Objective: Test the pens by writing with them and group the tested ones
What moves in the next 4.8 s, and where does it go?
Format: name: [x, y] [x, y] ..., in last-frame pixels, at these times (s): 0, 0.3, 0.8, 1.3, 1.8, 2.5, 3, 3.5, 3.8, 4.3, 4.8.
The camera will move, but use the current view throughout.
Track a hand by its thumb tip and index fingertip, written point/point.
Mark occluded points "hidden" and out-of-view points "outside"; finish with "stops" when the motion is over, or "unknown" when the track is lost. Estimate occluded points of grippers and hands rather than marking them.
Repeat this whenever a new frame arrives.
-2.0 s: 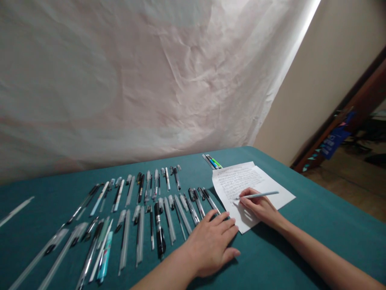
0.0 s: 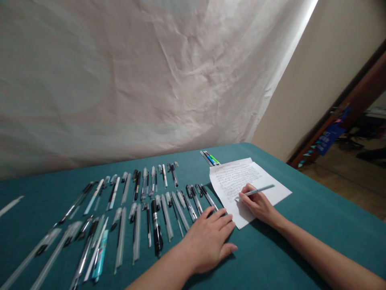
light blue pen: [256, 192] [256, 192] [256, 188] [190, 169] [178, 171] [207, 194] [213, 193] [208, 201] [205, 201] [204, 203] [195, 195]
clear pen cap: [176, 164] [176, 164] [176, 164] [176, 164] [173, 165] [186, 182] [181, 181] [179, 181] [181, 182] [183, 187] [177, 185]
left hand: [240, 250]/[239, 226] [240, 250]/[239, 227] [237, 245]/[236, 226] [227, 231]/[227, 221] [227, 233]/[225, 222] [184, 183]/[191, 182] [181, 180]/[178, 178] [176, 178]/[174, 177] [178, 179]/[176, 179] [180, 181]/[178, 181] [174, 180]/[171, 180]
right hand: [241, 194]/[244, 199] [241, 194]/[245, 200] [242, 190]/[243, 196] [184, 171]/[180, 166] [178, 172]/[172, 167] [195, 193]/[192, 180] [197, 189]/[187, 179] [196, 194]/[196, 196] [193, 195]/[191, 194] [191, 196]/[189, 198] [192, 186]/[188, 184]

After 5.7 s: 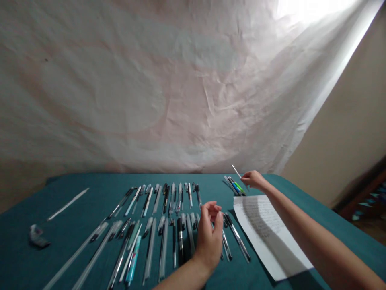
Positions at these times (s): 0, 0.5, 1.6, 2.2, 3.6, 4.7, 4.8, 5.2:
light blue pen: [240, 176] [241, 186] [244, 186] stops
clear pen cap: [233, 167] [233, 178] [237, 177] stops
clear pen with black grip: [238, 238] [238, 238] [238, 238] [241, 226] [220, 201] [226, 212] [226, 214] [228, 215]
left hand: [220, 213]/[217, 205] [220, 215]/[219, 209] [218, 212]/[215, 206] [223, 214]/[220, 209] [195, 187]/[197, 190] [218, 204]/[218, 206] [218, 205]/[219, 208] [221, 207]/[221, 210]
right hand: [241, 180]/[243, 184] [241, 187]/[242, 186] [246, 200]/[246, 202] [242, 235]/[234, 222] [237, 227]/[229, 222] [228, 215]/[227, 219] [226, 217]/[227, 220] [227, 224]/[227, 226]

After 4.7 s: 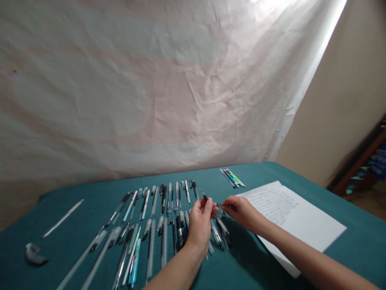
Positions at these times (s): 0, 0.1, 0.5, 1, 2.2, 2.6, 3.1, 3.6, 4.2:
clear pen with black grip: [211, 206] [212, 208] [213, 210] [225, 223] [224, 217] stops
left hand: [212, 198]/[212, 200] [212, 199]/[213, 201] [214, 201]/[216, 203] [228, 208]/[230, 206] [233, 213]/[235, 208] [231, 211]/[233, 206] [230, 210]/[232, 206] [231, 211]/[233, 209] [230, 211]/[231, 211]
right hand: [223, 207]/[223, 211] [223, 209]/[223, 212] [224, 216]/[225, 218] [230, 192]/[226, 193] [228, 201]/[230, 206] [231, 198]/[221, 196] [229, 197]/[221, 197] [227, 200]/[223, 203] [227, 200]/[221, 202]

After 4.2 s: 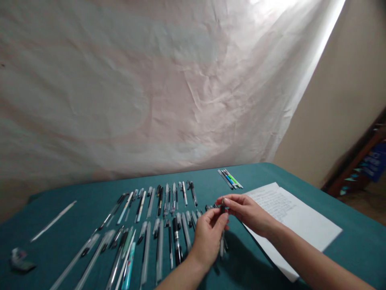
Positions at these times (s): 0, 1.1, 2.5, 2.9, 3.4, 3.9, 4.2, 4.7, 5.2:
clear pen with black grip: [223, 222] [269, 236] [283, 222] [291, 224] stops
left hand: [227, 214]/[229, 214] [248, 236]/[251, 231] outside/[277, 265] outside/[276, 268] outside/[276, 268] outside/[275, 266] unknown
right hand: [225, 203]/[219, 204] [267, 256]/[256, 244] [274, 218]/[265, 217] [272, 222]/[278, 231] stops

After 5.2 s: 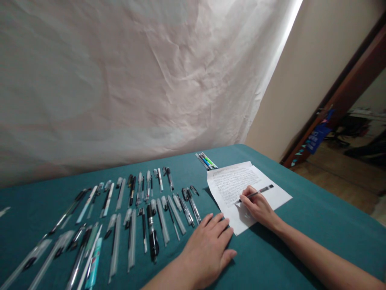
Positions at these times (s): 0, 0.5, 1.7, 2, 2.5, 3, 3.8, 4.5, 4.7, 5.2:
clear pen with black grip: [255, 193] [256, 193] [196, 196] [192, 202] [196, 215] [196, 210] [194, 206] [197, 164] [215, 160] [211, 162]
clear pen cap with black clip: [195, 190] [195, 190] [189, 189] [182, 191] [172, 185] [178, 190] [175, 191] [187, 158] [208, 154] [205, 156]
right hand: [241, 195]/[244, 200] [242, 194]/[245, 200] [191, 193]/[189, 182] [189, 200]/[186, 188] [191, 203]/[188, 202] [190, 201]/[187, 198] [188, 206]/[184, 199] [208, 168]/[209, 170] [215, 161]/[218, 164] [214, 164]/[217, 167]

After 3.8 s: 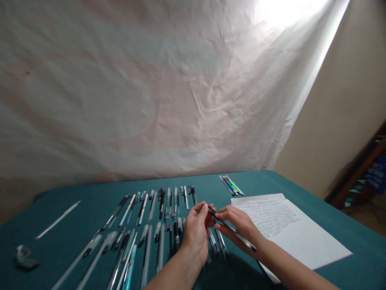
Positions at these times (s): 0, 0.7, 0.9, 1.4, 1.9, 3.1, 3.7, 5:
clear pen with black grip: [232, 230] [226, 186] [243, 184] [238, 186] stops
clear pen cap with black clip: [210, 211] [216, 179] [235, 177] [231, 179] stops
clear pen with black grip: [222, 242] [222, 242] [222, 242] [222, 242] [222, 242] [224, 226] [197, 201] [220, 223]
clear pen cap with black clip: [214, 218] [214, 218] [214, 218] [214, 218] [214, 218] [213, 208] [214, 214] [211, 208]
left hand: [206, 207]/[204, 204] [196, 203]/[192, 202] [197, 206]/[194, 204] [199, 207]/[196, 205] [199, 208]/[197, 205] [214, 212]/[213, 210] [179, 188]/[181, 191] [212, 205]/[212, 204]
right hand: [219, 229]/[216, 221] [236, 192]/[236, 195] [243, 185]/[245, 189] [241, 189]/[244, 192] [221, 211]/[223, 207] [223, 226]/[219, 218] [223, 226]/[220, 226] [217, 224]/[215, 223]

